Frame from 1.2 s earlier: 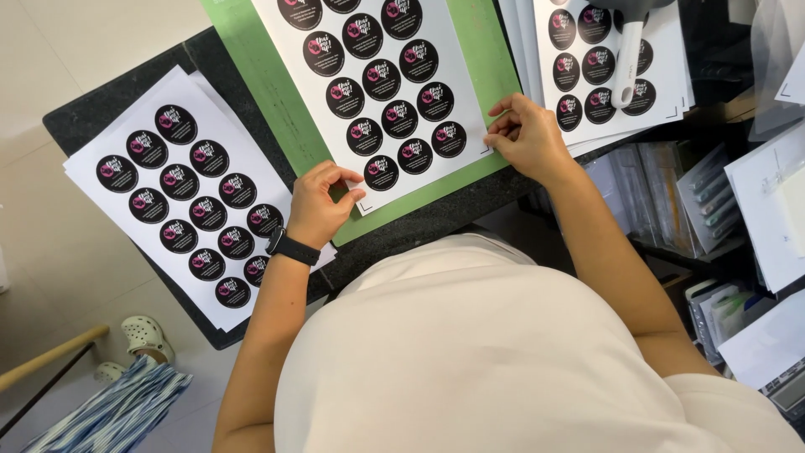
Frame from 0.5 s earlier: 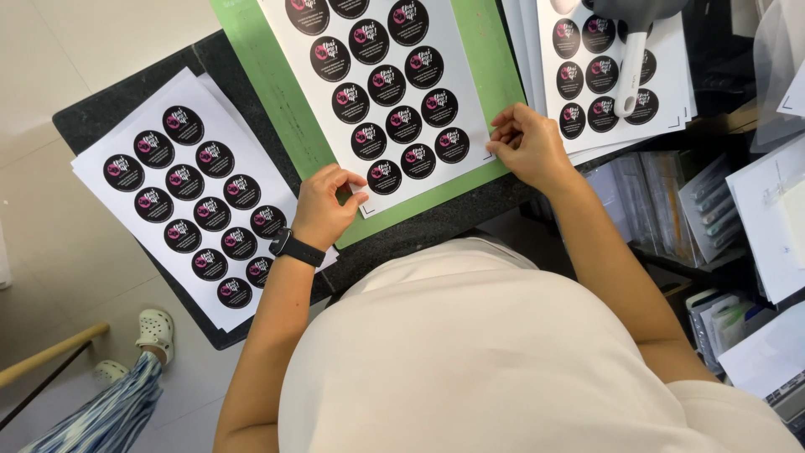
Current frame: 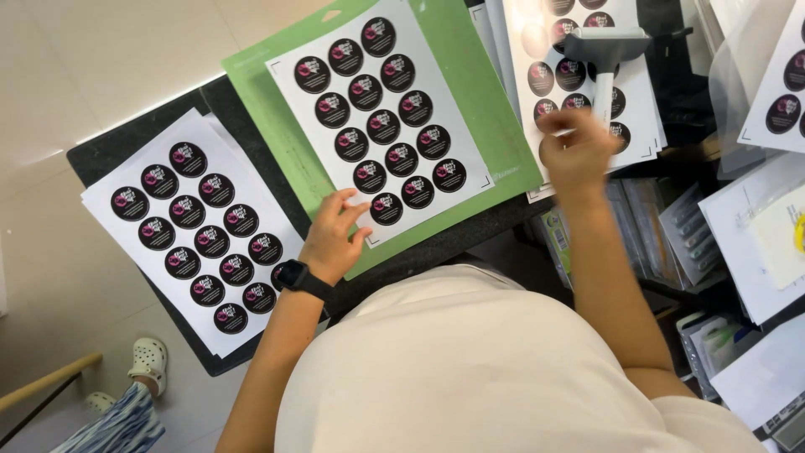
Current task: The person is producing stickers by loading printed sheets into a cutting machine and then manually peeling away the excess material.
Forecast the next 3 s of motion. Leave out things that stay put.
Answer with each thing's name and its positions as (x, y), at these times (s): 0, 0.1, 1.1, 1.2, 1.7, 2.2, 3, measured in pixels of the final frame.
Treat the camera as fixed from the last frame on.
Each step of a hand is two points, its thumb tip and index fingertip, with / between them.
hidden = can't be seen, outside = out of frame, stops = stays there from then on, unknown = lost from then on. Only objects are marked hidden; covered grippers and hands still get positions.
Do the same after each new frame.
gray hand roller with white handle: (605, 57) (601, 51) (373, 14) (382, 32) (440, 252) (270, 110) (406, 229)
left hand: (369, 229)/(365, 206) (369, 230)/(369, 210) (386, 244)/(366, 216) (388, 245)/(366, 216) (360, 246)/(347, 227) (357, 269)/(336, 239) (361, 268)/(336, 236)
right hand: (542, 123)/(541, 125) (585, 100)/(608, 77) (402, 46)/(387, 21) (412, 61)/(396, 34) (481, 272)/(471, 240) (308, 119)/(296, 110) (443, 245)/(433, 213)

